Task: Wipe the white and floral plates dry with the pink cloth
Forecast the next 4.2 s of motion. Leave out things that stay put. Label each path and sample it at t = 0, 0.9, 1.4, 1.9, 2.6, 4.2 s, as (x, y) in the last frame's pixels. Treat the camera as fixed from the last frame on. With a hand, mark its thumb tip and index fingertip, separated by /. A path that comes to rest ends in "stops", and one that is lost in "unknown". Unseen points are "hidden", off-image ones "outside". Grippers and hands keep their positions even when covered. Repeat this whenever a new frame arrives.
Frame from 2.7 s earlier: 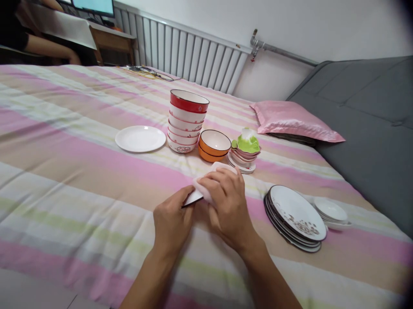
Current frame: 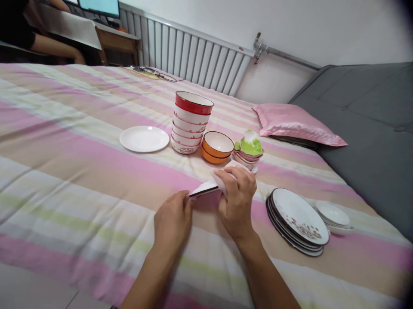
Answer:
white floral plate with dark rim: (208, 189) (231, 181) (223, 181) (224, 184) (214, 190) (224, 185)
pink cloth: (226, 174) (255, 171) (246, 179) (246, 172) (235, 170) (247, 171)
left hand: (189, 200)/(190, 194) (216, 209)/(207, 183) (209, 200)/(202, 175) (212, 203)/(213, 179) (211, 202)/(216, 184) (200, 199)/(204, 190)
right hand: (228, 188)/(215, 172) (253, 181)/(259, 161) (239, 184)/(245, 169) (243, 186)/(243, 165) (221, 186)/(212, 171) (247, 184)/(245, 165)

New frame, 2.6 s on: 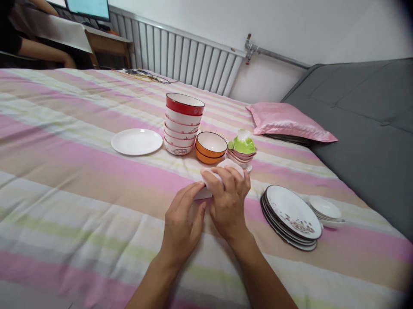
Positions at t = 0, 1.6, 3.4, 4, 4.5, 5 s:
white floral plate with dark rim: (205, 191) (217, 186) (219, 186) (213, 185) (212, 191) (202, 202)
pink cloth: (226, 170) (239, 171) hidden (232, 190) (231, 176) (214, 176)
left hand: (202, 203)/(206, 185) (193, 200)/(197, 192) (197, 203)/(199, 192) (190, 196)/(191, 192) (192, 201)/(197, 192) (197, 204)/(203, 197)
right hand: (213, 187)/(203, 172) (239, 183)/(237, 165) unknown

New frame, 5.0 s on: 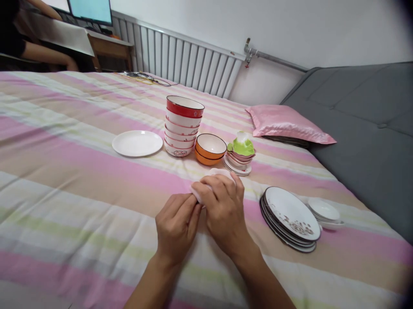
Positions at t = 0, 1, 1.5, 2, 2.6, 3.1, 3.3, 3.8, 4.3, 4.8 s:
white floral plate with dark rim: (201, 203) (213, 192) (216, 191) (213, 193) (215, 191) (211, 198) (215, 194) (212, 193) (203, 202) (204, 205)
pink cloth: (213, 178) (234, 176) hidden hidden (215, 177) (219, 188) (231, 181) (229, 184) (208, 185) (215, 179)
left hand: (197, 205)/(202, 198) (194, 203)/(195, 196) (194, 202)/(197, 196) (192, 203)/(199, 192) (193, 204)/(198, 207) (199, 204)/(207, 193) (197, 205)/(206, 193) (193, 201)/(199, 191) (195, 205)/(202, 197) (197, 203)/(203, 200)
right hand: (202, 195)/(193, 186) (234, 186)/(230, 171) unknown

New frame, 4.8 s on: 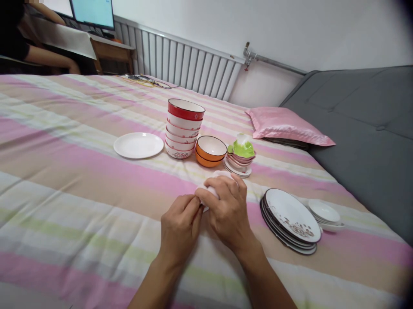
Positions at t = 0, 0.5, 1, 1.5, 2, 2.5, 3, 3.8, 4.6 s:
white floral plate with dark rim: (205, 206) (217, 195) (215, 195) (209, 201) (205, 205) (217, 194) (215, 193) (217, 194) (207, 204)
pink cloth: (216, 181) (234, 183) (230, 197) (217, 181) (213, 181) (233, 181) (231, 195) (239, 179) (216, 181)
left hand: (198, 205)/(204, 202) (198, 206)/(207, 194) (196, 204)/(202, 193) (197, 206)/(205, 196) (198, 206)/(204, 202) (197, 204)/(204, 193) (194, 209)/(195, 210) (198, 205)/(200, 198) (202, 205)/(204, 204)
right hand: (206, 195)/(196, 193) (233, 188)/(225, 182) (228, 192)/(227, 177) (217, 192)/(206, 185) (206, 195)/(195, 192) (231, 187)/(228, 174) (232, 190)/(233, 178) (239, 187)/(233, 174) (211, 192)/(202, 191)

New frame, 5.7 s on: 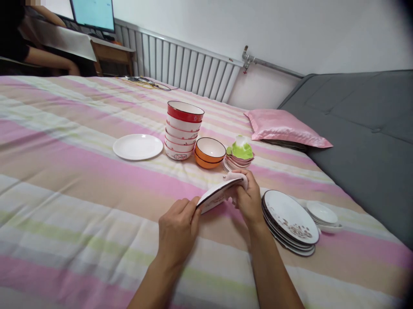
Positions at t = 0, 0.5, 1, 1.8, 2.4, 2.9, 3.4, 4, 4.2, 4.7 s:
white floral plate with dark rim: (217, 195) (219, 194) (210, 203) (215, 194) (213, 201) (221, 194) (220, 197) (210, 203) (215, 200) (220, 195)
pink cloth: (237, 181) (219, 182) (216, 192) (228, 201) (223, 187) (220, 181) (232, 182) (222, 184) (226, 185) (240, 189)
left hand: (198, 207)/(201, 199) (195, 208)/(198, 210) (203, 209)/(205, 200) (198, 204)/(199, 198) (199, 208)/(203, 199) (197, 210)/(199, 208) (205, 215)/(207, 212) (201, 211)/(206, 206) (200, 207)/(205, 201) (199, 208)/(200, 196)
right hand: (236, 187)/(233, 174) (195, 201)/(187, 200) (222, 194)/(209, 190) (229, 194)/(229, 184) (229, 190)/(219, 182) (198, 197)/(194, 197) (238, 190)/(224, 183) (222, 193)/(210, 191) (230, 191)/(217, 189) (240, 185)/(241, 177)

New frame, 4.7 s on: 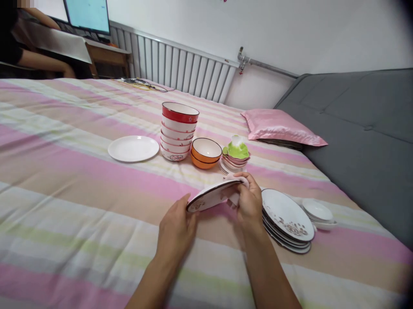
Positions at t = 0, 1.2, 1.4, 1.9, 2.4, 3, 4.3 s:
white floral plate with dark rim: (215, 196) (213, 196) (208, 201) (219, 195) stops
pink cloth: (235, 189) (233, 182) (216, 182) (217, 180) (236, 181) stops
left hand: (194, 209)/(195, 196) (191, 207)/(199, 194) (193, 209)/(201, 195) (196, 209)/(201, 205) (196, 209)/(203, 195) stops
right hand: (234, 185)/(235, 177) (233, 187)/(227, 179) (220, 192)/(208, 188) (200, 197)/(194, 196) (234, 186)/(231, 176) stops

